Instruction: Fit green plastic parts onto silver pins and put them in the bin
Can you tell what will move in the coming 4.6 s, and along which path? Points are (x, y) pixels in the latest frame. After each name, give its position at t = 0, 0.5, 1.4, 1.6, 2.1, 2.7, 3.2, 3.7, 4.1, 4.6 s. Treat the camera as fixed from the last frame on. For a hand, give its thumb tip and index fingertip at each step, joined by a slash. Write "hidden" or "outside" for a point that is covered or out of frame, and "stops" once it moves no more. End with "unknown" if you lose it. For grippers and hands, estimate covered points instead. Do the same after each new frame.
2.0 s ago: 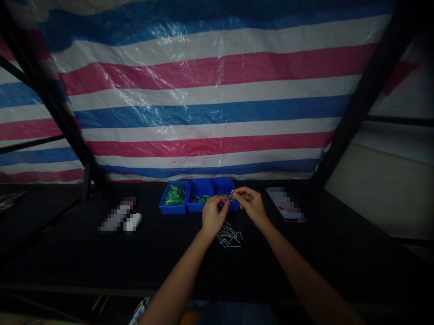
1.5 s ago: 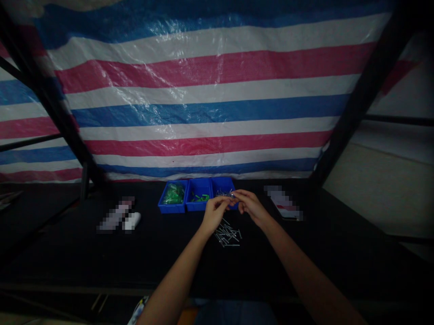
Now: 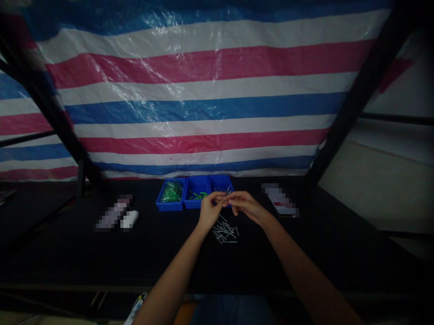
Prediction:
small part fitted with silver pins: (226, 197) (225, 197) (227, 195) (228, 193) (234, 190) (232, 192) (230, 191) (227, 192) stops
silver pin: hidden hidden hidden hidden hidden (225, 219) (227, 219) (222, 194) (222, 194) hidden
left hand: (228, 200)/(227, 195) (223, 195)/(224, 192) (227, 196)/(228, 196) (226, 197)/(227, 196) (225, 215)/(231, 213) (220, 219)/(229, 214) (222, 218)/(231, 214) (219, 198)/(222, 193) (222, 197)/(223, 194) (225, 197)/(221, 192)
right hand: (230, 203)/(225, 200) (227, 205)/(228, 200) (228, 199)/(228, 193) (232, 194)/(232, 190) (237, 189)/(238, 187) (233, 192)/(233, 192) (234, 193)/(231, 189) (230, 193)/(228, 193) (226, 196)/(225, 196) (225, 199)/(223, 197)

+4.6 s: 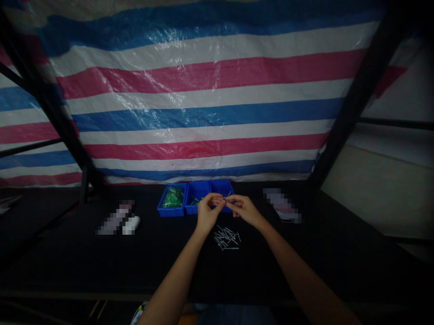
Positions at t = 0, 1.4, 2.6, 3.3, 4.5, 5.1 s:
left hand: (226, 202)/(222, 197) (229, 203)/(229, 207) (224, 200)/(225, 197) (227, 203)/(228, 202) (237, 237)/(241, 236) (240, 238)/(243, 238)
right hand: (227, 204)/(224, 202) (230, 199)/(227, 190) (225, 208)/(227, 202) (234, 198)/(235, 197) stops

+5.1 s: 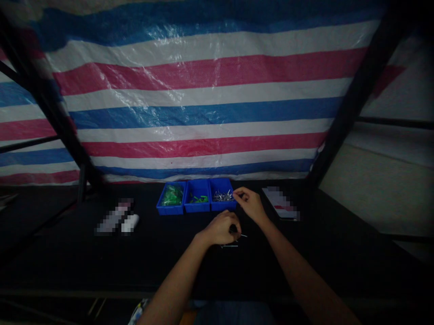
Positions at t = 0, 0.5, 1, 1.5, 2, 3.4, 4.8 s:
silver pin: (243, 236) (243, 231) (245, 224) (223, 198) hidden hidden hidden
left hand: (239, 236)/(241, 236) (241, 234)/(243, 233) (242, 224)/(243, 226) (224, 199)/(220, 196) (228, 202)/(223, 198) (225, 199)/(224, 199) (231, 208)/(231, 203)
right hand: (235, 195)/(234, 195) (235, 195)/(234, 194) (236, 194)/(234, 193) (229, 196)/(227, 196) (226, 199)/(226, 200) (225, 202)/(223, 200) (234, 194)/(232, 193)

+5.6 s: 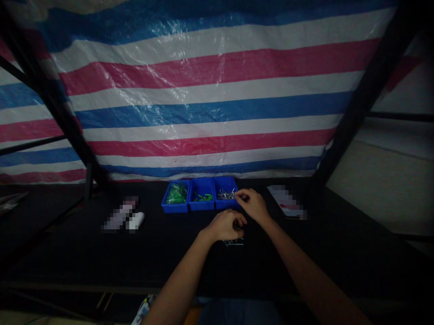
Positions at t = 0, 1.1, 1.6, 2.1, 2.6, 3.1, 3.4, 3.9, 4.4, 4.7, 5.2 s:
small part fitted with silver pins: (235, 196) (237, 191) (225, 196) (227, 196) (228, 199) (231, 194) (231, 195) (230, 197) (229, 196) (228, 196) (236, 190)
silver pin: hidden (236, 226) (220, 193) (222, 195) hidden hidden hidden hidden hidden hidden hidden
left hand: (242, 234)/(247, 226) (244, 224)/(245, 216) (221, 194)/(218, 188) (223, 197)/(221, 191) (229, 196)/(230, 204) (231, 197)/(231, 202) (233, 199)/(233, 203) (231, 198)/(231, 199) (230, 197)/(229, 196) (231, 198)/(229, 198) (240, 212)/(240, 208)
right hand: (238, 197)/(235, 196) (240, 192)/(237, 190) (227, 203)/(225, 201) (228, 199)/(227, 200) (230, 201)/(228, 204) (233, 195)/(231, 191) (231, 196)/(229, 196) (232, 195)/(228, 195) (229, 199)/(228, 197) (230, 199)/(229, 196) (238, 191)/(240, 187)

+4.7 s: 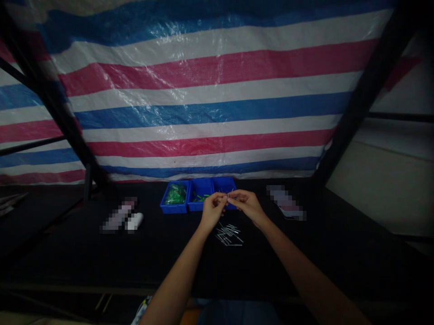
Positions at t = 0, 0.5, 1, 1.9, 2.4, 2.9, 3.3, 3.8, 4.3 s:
small part fitted with silver pins: (227, 197) (235, 191) (235, 194) (233, 194) (234, 194) (238, 191) (230, 193) stops
silver pin: hidden hidden hidden (237, 225) (239, 226) (241, 226) (227, 194) hidden hidden
left hand: (229, 198)/(228, 198) (238, 212)/(238, 208) (239, 235)/(246, 231) (234, 229)/(241, 226) (236, 228)/(241, 224) (242, 228)/(243, 222) (228, 196)/(228, 193) (231, 198)/(229, 194) (232, 199)/(230, 195)
right hand: (228, 200)/(228, 196) (237, 191)/(239, 187) (237, 195)/(236, 195) (237, 195)/(235, 195) (237, 195)/(235, 195) (241, 191)/(239, 191) (234, 193)/(231, 194) (231, 196)/(229, 196) (232, 195)/(229, 197)

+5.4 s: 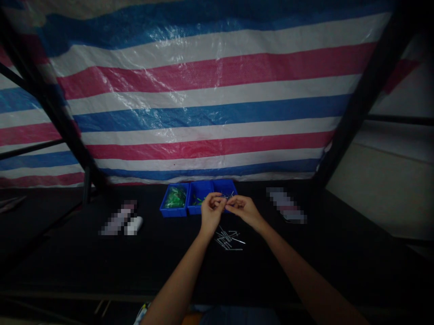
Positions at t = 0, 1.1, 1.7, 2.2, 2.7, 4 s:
left hand: (227, 200)/(222, 196) (235, 207)/(230, 200) (227, 205)/(225, 199) (223, 202)/(222, 196) (224, 202)/(224, 194) (238, 237)/(243, 228)
right hand: (226, 207)/(228, 207) (233, 199)/(232, 197) (231, 202)/(229, 200) (226, 208)/(227, 207) (227, 209)/(227, 208) (235, 202)/(233, 200)

